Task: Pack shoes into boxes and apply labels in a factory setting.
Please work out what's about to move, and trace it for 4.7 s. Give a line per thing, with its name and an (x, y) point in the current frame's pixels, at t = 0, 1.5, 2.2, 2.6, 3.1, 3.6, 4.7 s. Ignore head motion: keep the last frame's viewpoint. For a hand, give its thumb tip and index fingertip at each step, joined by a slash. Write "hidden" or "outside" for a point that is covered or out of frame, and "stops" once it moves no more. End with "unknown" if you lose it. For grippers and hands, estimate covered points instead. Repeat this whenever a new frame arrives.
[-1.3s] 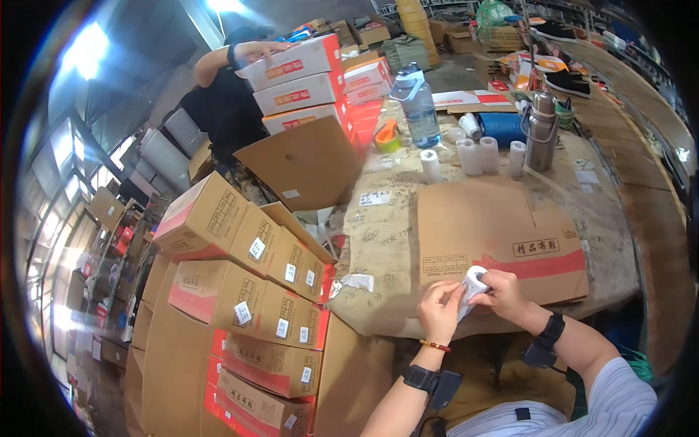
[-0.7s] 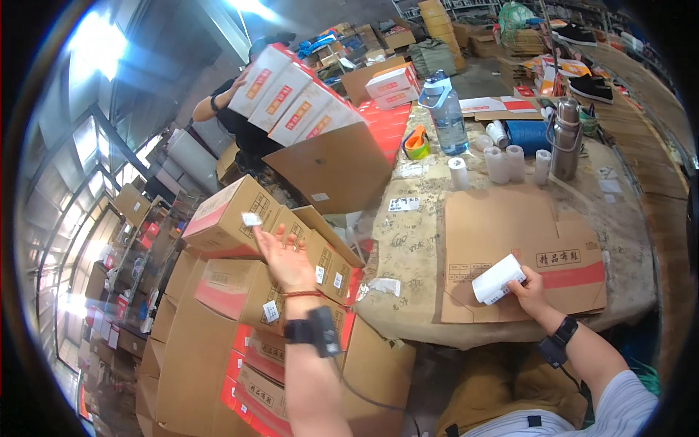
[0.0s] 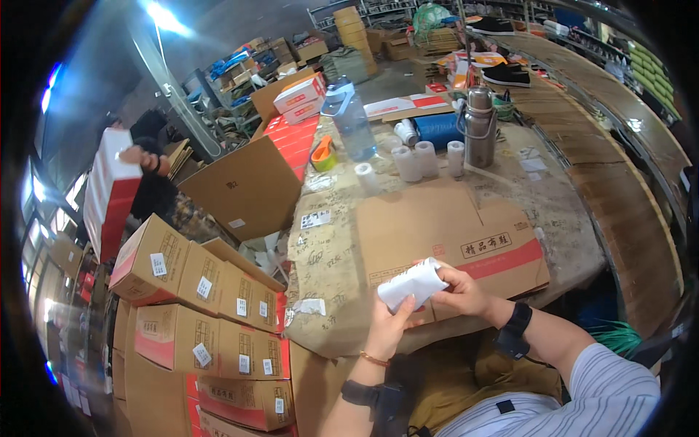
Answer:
white label roll: (411, 286) (383, 175) stops
left hand: (409, 297)/(400, 280) (363, 297)/(344, 284) (356, 296)/(342, 281) (364, 314)/(356, 297) (332, 292)/(326, 292) (404, 310)/(399, 297) (490, 317)/(492, 302)
right hand: (433, 296)/(422, 275) (372, 179)/(367, 171) (481, 206)/(481, 193) (521, 304)/(533, 267) (498, 298)/(517, 257) (544, 351)/(547, 334) unknown

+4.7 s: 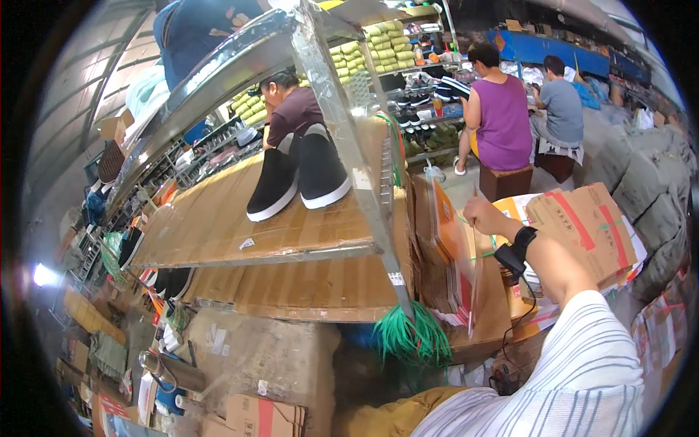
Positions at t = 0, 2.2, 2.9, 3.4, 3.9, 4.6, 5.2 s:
orange, white and red shoe box: (450, 240) outside outside outside outside outside outside
black slip-on shoe: (274, 180) (274, 180) (274, 180) (274, 180) (274, 180) (200, 390) outside
black slip-on shoe: (322, 167) (322, 167) (322, 167) (322, 167) (322, 167) (200, 355) (229, 409)
right hand: (472, 221)/(472, 223) outside (215, 434)/(191, 416) (198, 430)/(193, 417) (237, 176)/(244, 162) (197, 349)/(198, 348) (216, 428)/(208, 430)

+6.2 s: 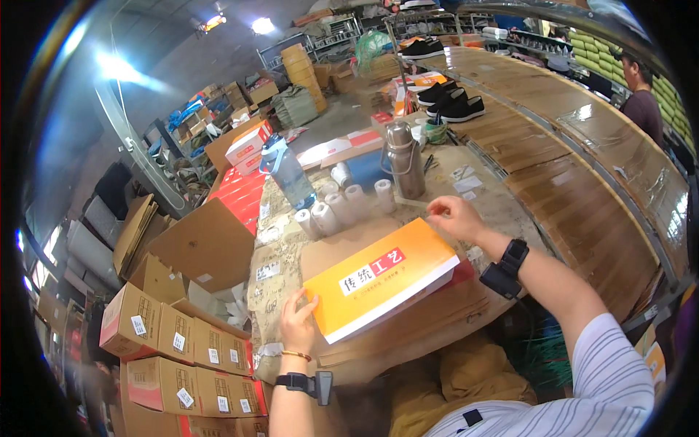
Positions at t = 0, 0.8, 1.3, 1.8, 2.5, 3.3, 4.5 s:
orange, white and red shoe box: (382, 279) (374, 316) outside hidden outside hidden hidden
left hand: (308, 308)/(314, 302) (351, 328)/(326, 310) unknown
right hand: (427, 224)/(428, 204) (471, 244)/(446, 241) (336, 372)/(306, 358) (346, 319)/(336, 311) (386, 304)/(372, 288) outside outside

